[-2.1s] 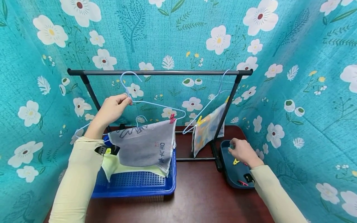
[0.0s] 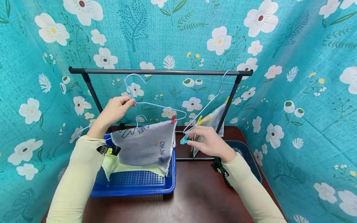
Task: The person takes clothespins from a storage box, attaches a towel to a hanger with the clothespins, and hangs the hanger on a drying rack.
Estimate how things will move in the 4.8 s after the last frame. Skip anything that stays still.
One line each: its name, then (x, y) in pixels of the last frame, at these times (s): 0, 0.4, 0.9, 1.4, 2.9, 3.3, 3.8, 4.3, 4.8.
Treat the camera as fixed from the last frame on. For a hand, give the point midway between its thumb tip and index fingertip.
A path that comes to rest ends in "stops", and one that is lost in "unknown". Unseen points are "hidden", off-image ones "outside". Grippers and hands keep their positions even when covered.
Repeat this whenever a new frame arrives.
teal clothespin: (184, 140) (176, 139) (168, 136) (160, 135) (134, 131) (131, 130) (127, 131) (125, 131) (124, 130)
right hand: (189, 140) (181, 139) (172, 138) (165, 136) (137, 131) (133, 130) (131, 131) (128, 131) (127, 132)

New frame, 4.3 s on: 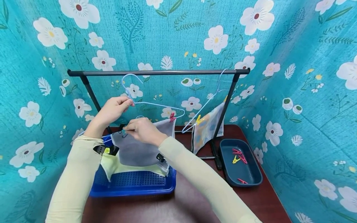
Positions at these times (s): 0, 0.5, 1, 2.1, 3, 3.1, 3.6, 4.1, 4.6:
light blue wire hanger: (134, 105) (135, 104) (134, 105) (135, 106) (135, 106) (135, 106) (137, 102) (139, 94) (142, 87)
gray printed towel: (141, 151) (141, 151) (140, 152) (145, 148) (145, 148) (145, 148) (147, 146) (149, 140) (154, 136)
teal clothespin: (123, 132) (123, 130) (123, 132) (123, 131) (123, 131) (123, 131) (125, 127) (127, 121) (132, 117)
left hand: (135, 103) (135, 102) (135, 104) (137, 105) (135, 106) (135, 107) (131, 107) (127, 102) (132, 99)
right hand: (127, 132) (126, 133) (124, 134) (145, 115) (153, 108) (153, 108) (156, 104) (159, 95) (162, 86)

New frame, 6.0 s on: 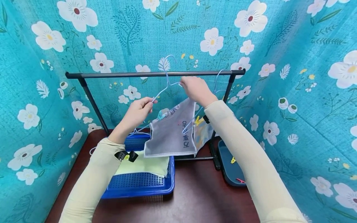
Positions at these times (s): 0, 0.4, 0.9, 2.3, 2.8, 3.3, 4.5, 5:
light blue wire hanger: (168, 88) (173, 91) (178, 91) (188, 95) (191, 96) (195, 95) stops
gray printed towel: (173, 133) (175, 134) (177, 134) (182, 135) (184, 135) (189, 131) stops
teal clothespin: (160, 115) (164, 117) (174, 115) hidden (183, 117) (189, 117) stops
left hand: (158, 102) (164, 104) (170, 103) (182, 106) (186, 108) (191, 109) (194, 110) (179, 108)
right hand: (183, 85) (187, 88) (192, 87) (194, 92) (198, 94) (202, 93) stops

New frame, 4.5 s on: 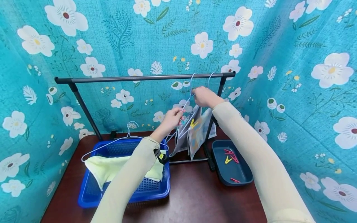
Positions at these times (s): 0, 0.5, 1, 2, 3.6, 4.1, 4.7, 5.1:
pale yellow towel: (114, 168) (114, 168) (114, 168) (114, 168) (114, 168) (114, 168) (129, 164) (128, 164)
left hand: (187, 112) (172, 111) (154, 116) (128, 132) (108, 143) (109, 145) stops
right hand: (196, 95) (196, 95) (208, 101) (228, 128) (235, 157) (234, 160) stops

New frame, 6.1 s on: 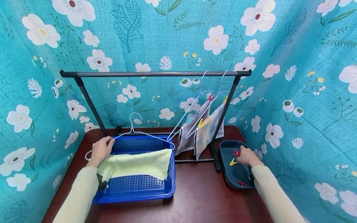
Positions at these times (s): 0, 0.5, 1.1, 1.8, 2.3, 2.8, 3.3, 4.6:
red clothespin: (237, 153) (233, 151) (217, 155) (188, 156) (175, 152) (171, 150) (170, 149) (168, 148)
right hand: (241, 157) (234, 154) (216, 156) (189, 157) (177, 152) (173, 150) (172, 150) (170, 147)

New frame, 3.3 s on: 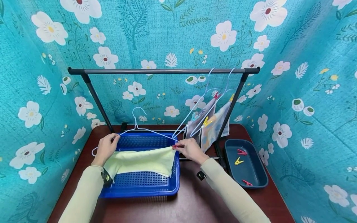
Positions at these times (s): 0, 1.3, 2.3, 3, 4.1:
right hand: (177, 148) (175, 144) (174, 145) (189, 149) (233, 150)

